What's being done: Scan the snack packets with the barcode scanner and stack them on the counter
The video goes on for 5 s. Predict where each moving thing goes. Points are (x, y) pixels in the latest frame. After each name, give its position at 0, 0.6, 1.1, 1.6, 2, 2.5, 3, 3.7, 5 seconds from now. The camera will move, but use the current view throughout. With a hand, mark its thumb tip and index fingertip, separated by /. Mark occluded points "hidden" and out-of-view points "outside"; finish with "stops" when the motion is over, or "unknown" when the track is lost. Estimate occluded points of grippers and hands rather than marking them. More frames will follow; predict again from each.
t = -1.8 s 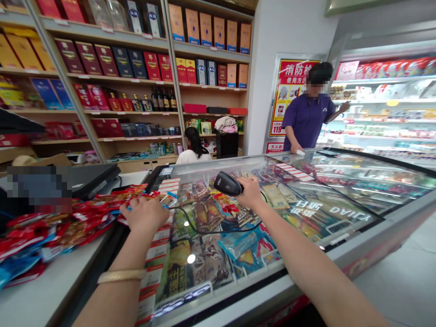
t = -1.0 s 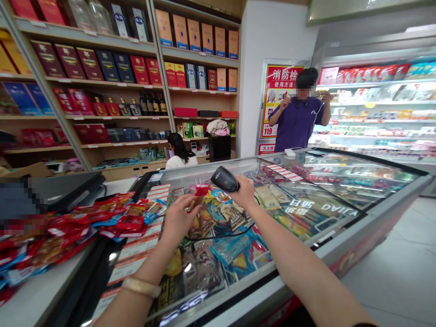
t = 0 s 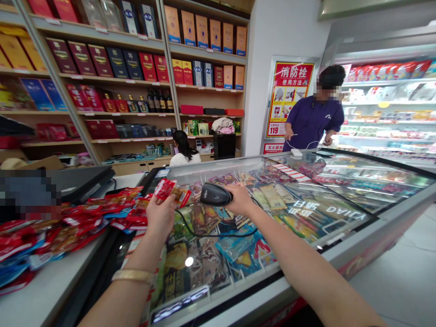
black barcode scanner: (215, 195) (235, 174) (234, 172) (212, 195) (210, 201) (220, 188) (229, 185) (228, 196) (214, 204)
blue snack packet: (226, 192) (226, 192) (219, 181) (189, 196) (186, 198) (169, 202) (152, 206) (154, 208) (161, 202)
left hand: (174, 194)/(168, 190) (187, 196)/(191, 190) (219, 186)/(217, 189) (184, 193)/(178, 197) (180, 197)/(179, 201) (142, 200)/(147, 202) (145, 214)/(146, 199) (157, 218)/(162, 207) (170, 211)/(169, 206)
right hand: (220, 203)/(221, 199) (237, 183)/(238, 178) (234, 181)/(238, 179) (220, 203)/(218, 195) (218, 209)/(216, 199) (227, 196)/(224, 190) (231, 193)/(231, 187) (233, 204)/(232, 198) (216, 214)/(218, 205)

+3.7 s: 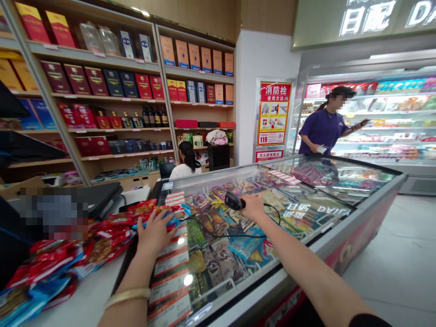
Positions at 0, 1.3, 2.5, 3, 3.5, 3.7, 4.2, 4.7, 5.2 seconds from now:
black barcode scanner: (234, 202) (225, 209) (245, 190) (243, 192) (234, 201) (227, 213) (227, 211) (238, 197) (236, 199)
blue snack packet: (178, 214) (197, 204) (233, 211) stops
red snack packet: hidden hidden hidden (165, 210) (184, 206) (189, 209) (192, 209) (216, 221) (216, 221)
left hand: (174, 227)/(177, 217) (189, 218)/(185, 214) (175, 225)/(174, 216) (153, 215)/(154, 215) (172, 209)/(172, 207) (177, 211)/(179, 211) (182, 211)/(184, 210) (189, 220)/(191, 212) (174, 214)/(175, 214)
right hand: (240, 209)/(239, 203) (228, 218)/(229, 210) (247, 198)/(249, 197) (245, 200)/(245, 195) (237, 209)/(236, 202) (233, 216)/(230, 209) (234, 213)/(231, 207) (240, 204)/(240, 199) (240, 206)/(239, 200)

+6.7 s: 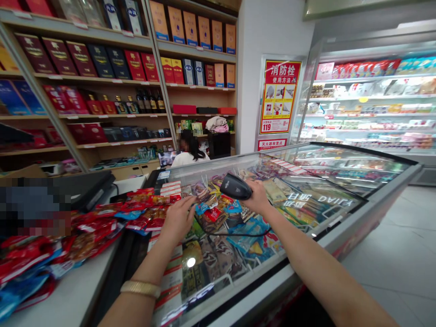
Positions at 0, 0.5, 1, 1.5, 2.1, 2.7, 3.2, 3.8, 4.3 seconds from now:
black barcode scanner: (235, 187) (234, 190) (232, 192) (232, 192) (231, 194) (222, 204) (226, 198) (231, 192) (233, 190)
red snack packet: hidden (169, 200) (169, 200) (171, 199) (177, 189) (193, 201) (199, 200) (230, 223) (230, 223)
left hand: (193, 208)/(196, 199) (162, 214)/(169, 207) (171, 213)/(174, 204) (168, 209)/(175, 197) (185, 199)/(176, 190) (183, 195)/(180, 191) (190, 197)/(187, 192) (183, 211)/(179, 208) unknown
right hand: (237, 196)/(239, 194) (237, 198)/(238, 195) (236, 199)/(236, 196) (237, 199)/(236, 194) (235, 202)/(235, 197) (225, 213)/(224, 202) (227, 208)/(228, 197) (236, 199)/(235, 194) (237, 198)/(237, 194)

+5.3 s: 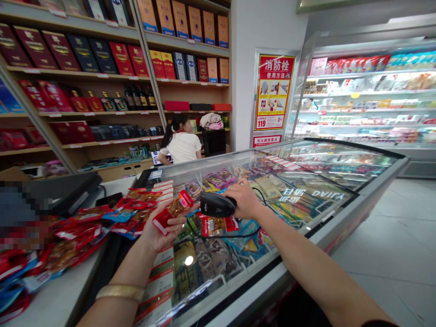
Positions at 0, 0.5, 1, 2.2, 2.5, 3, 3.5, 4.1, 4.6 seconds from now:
black barcode scanner: (217, 205) (227, 192) (226, 193) (219, 201) (218, 202) (231, 185) (229, 188) (228, 189) (220, 200)
red snack packet: (173, 211) (199, 224) stops
red snack packet: hidden hidden hidden (171, 200) (171, 200) (210, 210) (217, 210) (217, 210) hidden
red snack packet: hidden hidden hidden hidden hidden (145, 198) (145, 198) (162, 192) (171, 196)
left hand: (174, 204)/(187, 198) (204, 210)/(205, 204) (158, 212)/(156, 211) (177, 198)/(157, 191) (175, 198)/(156, 191) (198, 207)/(199, 198) (164, 213)/(164, 213) (166, 195)/(150, 186) (174, 197)/(155, 195)
right hand: (224, 209)/(220, 201) (230, 199)/(228, 191) (229, 200)/(227, 193) (223, 209)/(222, 199) (223, 209)/(221, 201) (232, 194)/(234, 189) (230, 196)/(234, 192) (231, 197)/(232, 193) (222, 209)/(222, 200)

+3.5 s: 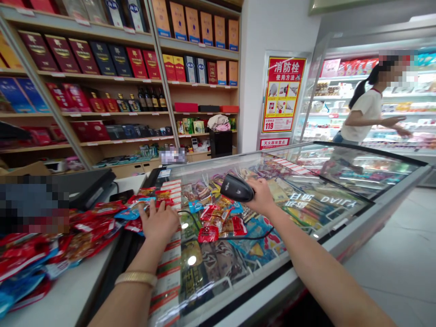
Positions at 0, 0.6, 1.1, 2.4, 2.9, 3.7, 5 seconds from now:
black barcode scanner: (236, 189) (235, 190) (227, 201) (239, 186) (237, 189) (236, 190) (231, 195)
red snack packet: (155, 196) (172, 191) (180, 195) (211, 211) (215, 204) (215, 204) hidden
blue snack packet: hidden hidden hidden (136, 208) (136, 208) (148, 195) (191, 198)
left hand: (172, 211)/(172, 211) (175, 193)/(160, 184) (183, 196)/(165, 193) (215, 229)/(210, 206) (190, 207)/(185, 194) (146, 202)/(148, 202) (189, 206)/(186, 204)
right hand: (238, 198)/(241, 194) (239, 198)/(240, 194) (229, 211)/(230, 201) (239, 195)/(242, 192) (240, 197)/(242, 194) (238, 199)/(239, 193) (236, 204)/(235, 199)

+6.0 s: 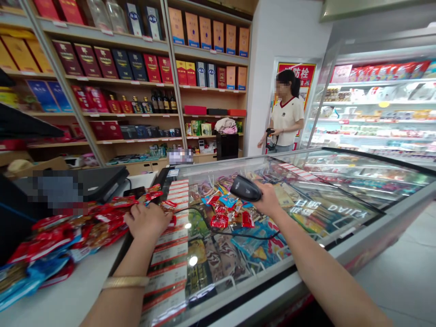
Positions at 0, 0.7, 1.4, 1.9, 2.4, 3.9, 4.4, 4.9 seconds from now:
black barcode scanner: (245, 189) (244, 191) (233, 205) (239, 197) (245, 191) (235, 204) (236, 204) (242, 196)
red snack packet: (166, 209) (180, 194) (190, 197) (202, 200) (213, 206) hidden hidden hidden
red snack packet: hidden hidden hidden (167, 217) hidden (189, 195) (189, 194) (217, 210)
left hand: (170, 209)/(155, 207) (183, 203)/(178, 191) (186, 206)/(187, 193) (198, 209)/(199, 196) (184, 209)/(177, 201) (191, 197)/(183, 195) (190, 196)/(182, 194) (209, 210)/(206, 199)
right hand: (246, 197)/(248, 194) (246, 199)/(246, 193) (239, 210)/(236, 202) (242, 204)/(241, 197) (247, 199)/(247, 191) (240, 209)/(238, 200) (240, 210)/(237, 202) (244, 202)/(244, 196)

